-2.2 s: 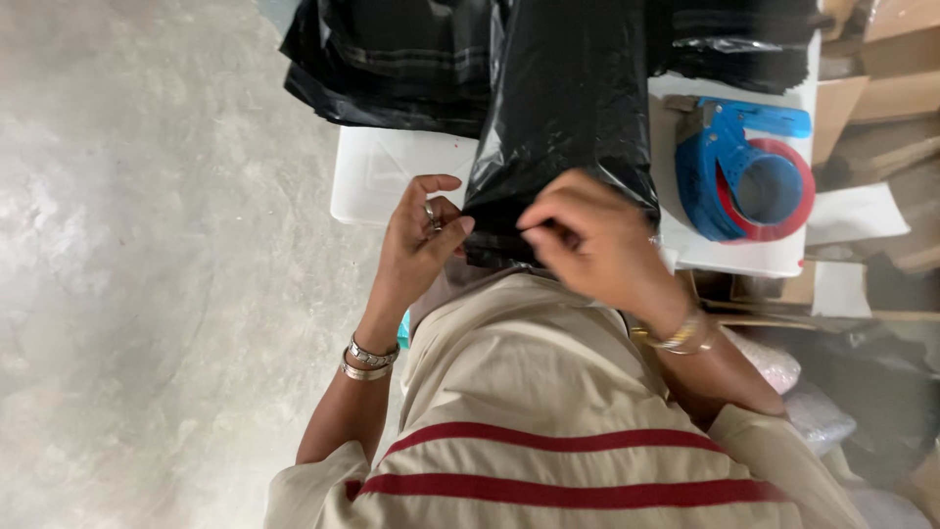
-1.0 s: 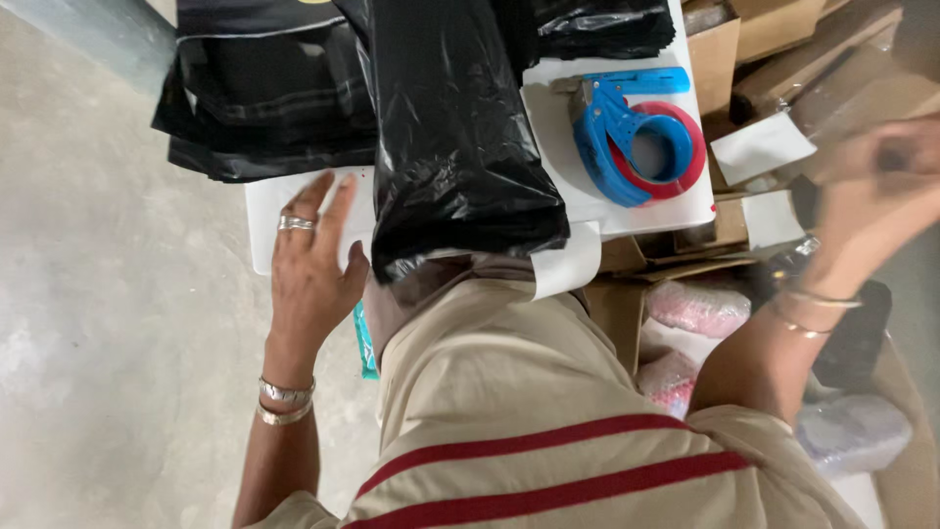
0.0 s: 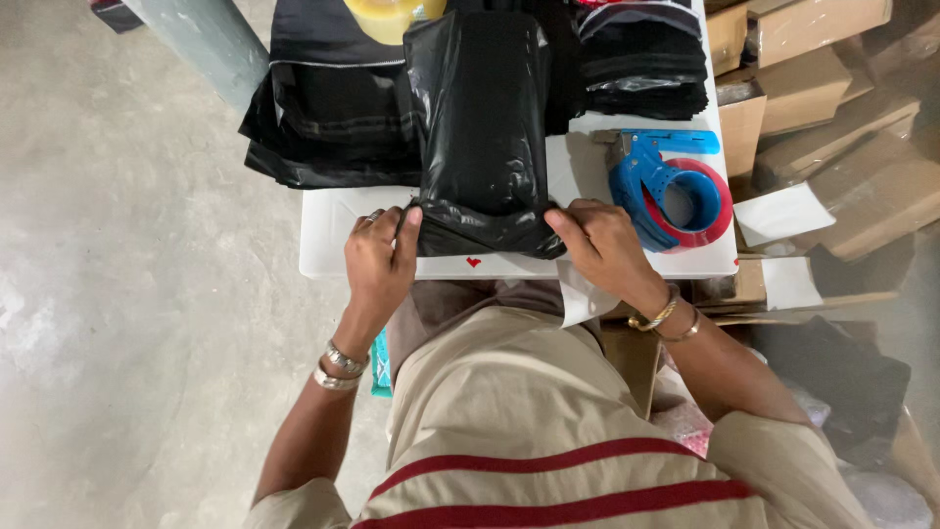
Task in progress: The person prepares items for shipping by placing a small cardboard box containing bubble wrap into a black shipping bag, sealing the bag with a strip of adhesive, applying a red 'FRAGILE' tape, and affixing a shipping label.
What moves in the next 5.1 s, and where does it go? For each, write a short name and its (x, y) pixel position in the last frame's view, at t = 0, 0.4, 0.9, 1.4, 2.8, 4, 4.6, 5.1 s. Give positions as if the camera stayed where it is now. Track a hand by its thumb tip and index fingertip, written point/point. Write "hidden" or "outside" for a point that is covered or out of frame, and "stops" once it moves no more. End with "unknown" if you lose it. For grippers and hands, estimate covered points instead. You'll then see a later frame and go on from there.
black plastic shipping bag package: (485, 132) (476, 133) (494, 124) (507, 145) (524, 128) (474, 121) (479, 115) (468, 116)
blue tape dispenser with red fragile tape: (668, 194) (668, 194) (668, 194) (659, 192) (508, 220) (607, 241) (591, 244) (606, 198)
left hand: (416, 212)/(404, 238) (410, 209)/(393, 206) (453, 226)/(436, 187) (477, 255)/(463, 221) (501, 260)/(426, 201) (399, 237)/(472, 232) (483, 238)/(503, 195) (476, 238)/(423, 165)
right hand: (551, 220)/(574, 238) (534, 219)/(556, 222) (500, 274)/(508, 191) (638, 255)/(659, 159) (538, 212)/(518, 165) (629, 258)/(619, 224) (583, 267)/(577, 226) (586, 249)/(578, 182)

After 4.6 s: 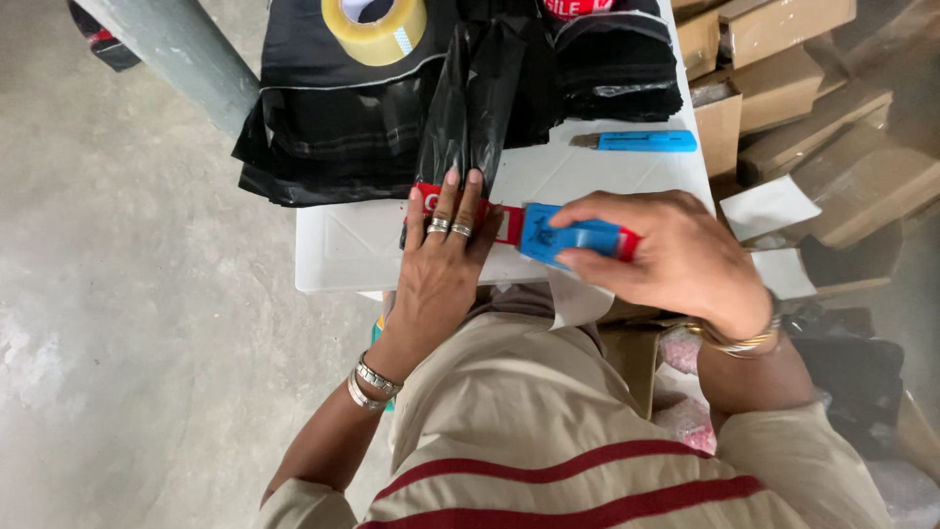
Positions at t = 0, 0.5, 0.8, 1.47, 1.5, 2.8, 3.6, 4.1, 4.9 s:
black plastic shipping bag package: (467, 125) (459, 124) (448, 136) (454, 174) (453, 174) (438, 168) stops
blue tape dispenser with red fragile tape: (576, 238) (589, 196) (617, 172) (624, 178) stops
white shipping label: (579, 300) (579, 300) (579, 300) (570, 294) (570, 294) (550, 286) (530, 209) (504, 241) (486, 227)
left hand: (478, 244)/(495, 202) (471, 245)/(418, 177) (385, 206)/(362, 163) (373, 211)/(364, 177) (373, 208)/(360, 177) (538, 318)/(545, 296) (460, 249)/(501, 195) (497, 245)/(486, 241) (486, 217)/(477, 217)
right hand: (572, 264)/(565, 227) (577, 251)/(565, 187) (621, 227)/(624, 183) (584, 297)/(606, 267) (584, 295)/(607, 269) (556, 323)/(546, 318) (558, 202)/(542, 192) (547, 248)/(534, 226) (556, 230)/(553, 228)

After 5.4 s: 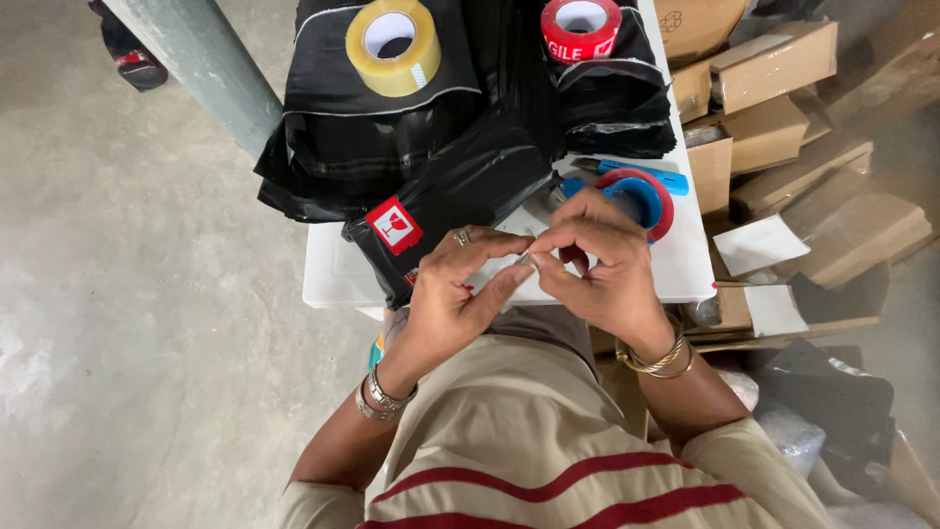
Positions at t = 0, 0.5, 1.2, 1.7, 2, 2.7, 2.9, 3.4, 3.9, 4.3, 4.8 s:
white shipping label: (507, 267) (490, 252) (510, 225) (489, 219) (497, 238) (486, 216) (479, 211) (429, 188) (433, 190) (440, 208) (465, 268)
left hand: (527, 272)/(525, 246) (465, 238)/(480, 238) (501, 262)/(497, 245) (482, 243)/(467, 267) (482, 251)/(462, 276) (468, 230)/(487, 232) (464, 229)/(479, 237) (405, 210)/(431, 224) (424, 223)/(445, 243) (424, 216)/(448, 241) (442, 259)/(442, 279)
right hand: (536, 255)/(538, 247) (536, 242)/(535, 242) (515, 235)/(533, 240) (492, 285)/(507, 266) (508, 269)/(531, 265) (509, 265)/(523, 238) (507, 267)/(520, 234) (538, 256)/(541, 229) (500, 273)/(514, 262) (508, 267)/(527, 265) (598, 202)/(615, 182)

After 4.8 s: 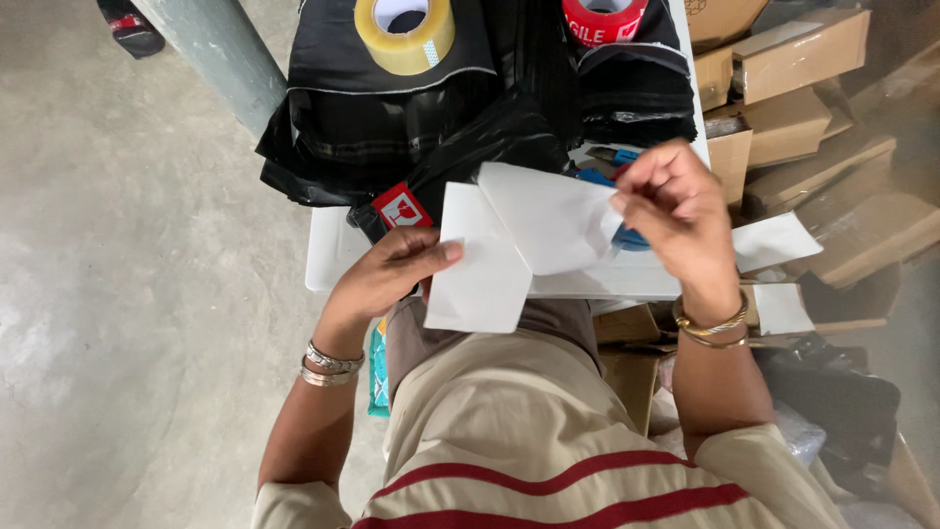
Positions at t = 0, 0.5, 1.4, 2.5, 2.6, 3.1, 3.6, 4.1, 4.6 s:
black plastic shipping bag package: (463, 165) (463, 165) (463, 165) (463, 165) (463, 165) (463, 165) (463, 165) (476, 195) (458, 237)
white shipping label: (477, 262) (461, 282) (448, 183) (460, 195) (459, 194) (447, 203) (440, 206) (475, 204) (488, 247)
white label backing paper: (551, 217) (569, 202) (542, 113) (544, 108) (540, 119) (511, 170) (457, 142) (507, 84) (497, 127)
left hand: (453, 252)/(452, 272) (450, 286)/(426, 267) (486, 222)/(511, 185) (535, 269)/(533, 185) (530, 264)/(532, 180) (518, 268)/(540, 201) (523, 257)/(524, 207) (452, 234)/(447, 196) (439, 276)/(383, 218)
right hand: (618, 197)/(637, 177) (642, 151)/(633, 154) (600, 81)/(585, 83) (586, 91)/(585, 83) (585, 91)/(584, 83) (536, 186)/(526, 172) (497, 182)/(496, 136) (491, 145)/(521, 95) (548, 141)/(546, 138)

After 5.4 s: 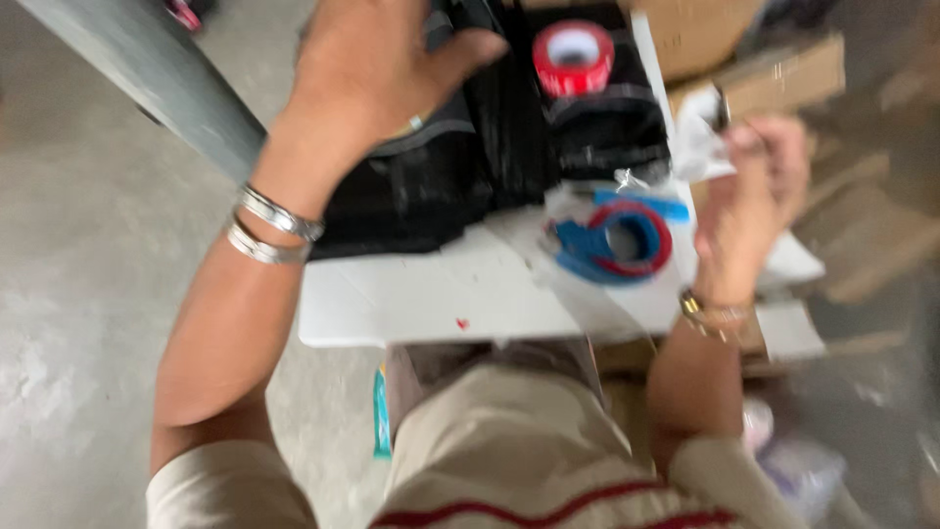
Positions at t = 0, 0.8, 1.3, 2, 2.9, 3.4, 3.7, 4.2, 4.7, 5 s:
white label backing paper: (701, 135) (623, 159) (721, 177) (797, 171) hidden hidden hidden hidden hidden hidden
small cardboard box with bubble wrap: (706, 154) (706, 154) (706, 154) (706, 154) (704, 155) (718, 173) (782, 61) (479, 156) (418, 187) (418, 187)
left hand: (479, 59)/outside (607, 177)/(608, 180) (622, 242)/(642, 205) (562, 246)/(575, 233) (523, 252)/(532, 247) (531, 250)/(541, 246) (526, 247)/(535, 238) (501, 253)/(441, 175) (431, 228)/(372, 132) (403, 230)/(396, 149)
right hand: (758, 136)/(760, 147) (622, 173)/(634, 116) (790, 129)/(729, 177) (836, 145)/(821, 145) (716, 158)/(736, 129) (726, 176)/(743, 174) (826, 67)/(909, 20) (481, 199)/(541, 102) (515, 186)/(507, 151) (481, 219)/(492, 179)

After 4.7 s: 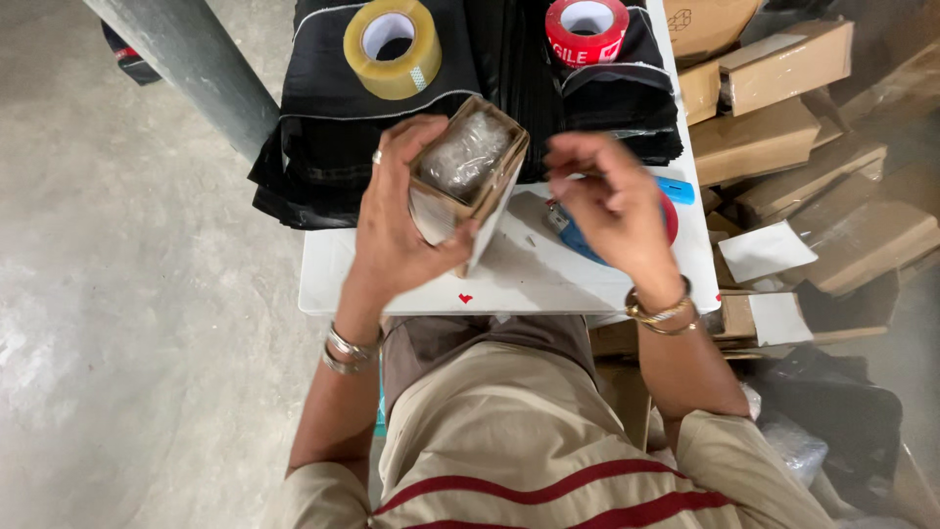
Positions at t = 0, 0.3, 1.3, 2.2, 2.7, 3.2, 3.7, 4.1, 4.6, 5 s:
white shipping label: (492, 220) (483, 227) (520, 249) (544, 277) (552, 296) (565, 288) (557, 281) (551, 281) (555, 282) (562, 311)
left hand: (472, 221)/(428, 121) (444, 221)/(448, 141) (454, 197)/(451, 136) (452, 194)/(440, 123) (470, 275)/(464, 268) (508, 282)/(504, 265) (503, 278)/(511, 268) (511, 287)/(532, 281) (504, 283)/(528, 274) (544, 305)/(558, 277)
right hand: (554, 185)/(549, 149) (514, 215)/(528, 176) (525, 208)/(506, 211) (592, 278)/(600, 269) (595, 279)/(609, 271) (607, 272)/(617, 261) (593, 267)/(603, 257) (578, 268)/(588, 255) (579, 269)/(589, 258) (569, 283)/(575, 253)

